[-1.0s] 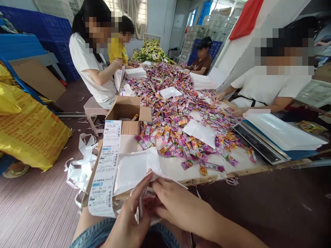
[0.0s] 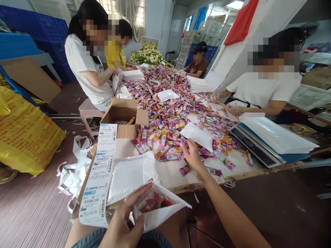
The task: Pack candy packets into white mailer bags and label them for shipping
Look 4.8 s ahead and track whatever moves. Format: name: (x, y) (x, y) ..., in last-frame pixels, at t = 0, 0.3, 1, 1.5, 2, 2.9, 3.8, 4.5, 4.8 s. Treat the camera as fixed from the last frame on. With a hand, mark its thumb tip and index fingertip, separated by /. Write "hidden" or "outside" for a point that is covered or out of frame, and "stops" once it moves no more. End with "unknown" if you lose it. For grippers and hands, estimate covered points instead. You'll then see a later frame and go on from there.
white bubble mailer bag: (158, 208) (156, 207) (155, 209) (155, 206) (154, 205) (151, 202) (157, 207) (161, 210) (159, 207)
bunch of purple candy packets: (185, 145) (195, 148) (190, 155) (189, 170) (152, 203) (146, 204) (157, 202) (161, 204) (159, 202)
left hand: (143, 214)/(150, 187) (140, 212)/(148, 186) (140, 213)/(147, 188) (140, 201)/(146, 184) unknown
right hand: (183, 146)/(180, 145) (192, 143)/(189, 146) (184, 161)/(182, 155) (199, 174)/(188, 166) (146, 210)/(147, 202) (150, 203)/(142, 202) (178, 157)/(175, 157) (172, 159)/(177, 159) (175, 164)/(178, 161)

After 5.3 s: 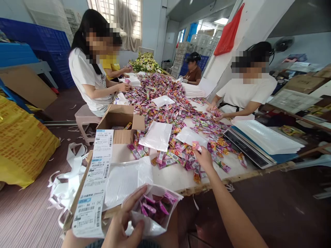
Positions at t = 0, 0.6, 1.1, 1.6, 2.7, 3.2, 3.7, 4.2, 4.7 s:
white bubble mailer bag: (155, 211) (155, 210) (155, 210) (154, 214) (155, 210) (151, 220) (158, 213) (181, 170) (190, 163)
bunch of orange and pink candy packets: (197, 147) (181, 150) (185, 149) (203, 150) hidden (153, 211) (161, 213) (190, 166) (196, 163)
left hand: (141, 215)/(144, 188) (141, 215)/(144, 188) (143, 215)/(146, 188) (140, 203)/(147, 191) (147, 238)/(152, 191) (137, 222)/(141, 188) (143, 216)/(149, 186) (178, 156)/(183, 145) (166, 150)/(174, 138)
right hand: (194, 149)/(195, 149) (181, 156)/(182, 151) (180, 154)/(179, 154) (200, 157)/(200, 157) (149, 236)/(140, 237) (169, 173)/(163, 162) (189, 149)/(188, 148) (217, 177)/(202, 147) (210, 149)/(214, 157)

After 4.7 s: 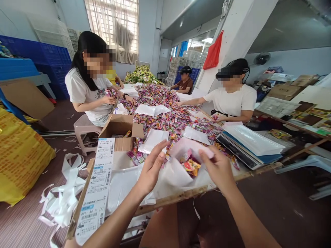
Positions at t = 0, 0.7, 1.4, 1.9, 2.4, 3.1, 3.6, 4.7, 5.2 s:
white bubble mailer bag: (185, 165) (188, 151) (182, 200) (177, 203) (175, 205) (175, 198) (174, 208) (157, 176) (157, 176)
strip of shipping labels: (97, 188) (97, 188) (97, 188) (97, 188) (97, 188) (97, 188) (97, 188) (103, 183) (91, 174)
left hand: (164, 153)/(170, 144) (200, 167)/(196, 150) (177, 203)/(177, 216) unknown
right hand: (200, 152)/(204, 158) (196, 144)/(201, 149) (175, 223)/(173, 245) (166, 233)/(168, 242) unknown

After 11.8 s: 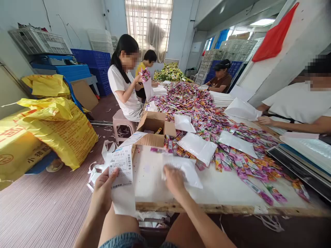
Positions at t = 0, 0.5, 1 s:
strip of shipping labels: (123, 169) (140, 165) (127, 162)
white bubble mailer bag: (182, 170) (159, 187) (159, 187)
single shipping label: hidden (139, 172) (161, 193)
left hand: (120, 167)/(121, 162) (134, 179)/(136, 166) (123, 168)/(126, 166)
right hand: (172, 179)/(166, 174) (150, 184)/(150, 175) (164, 190)/(162, 196)

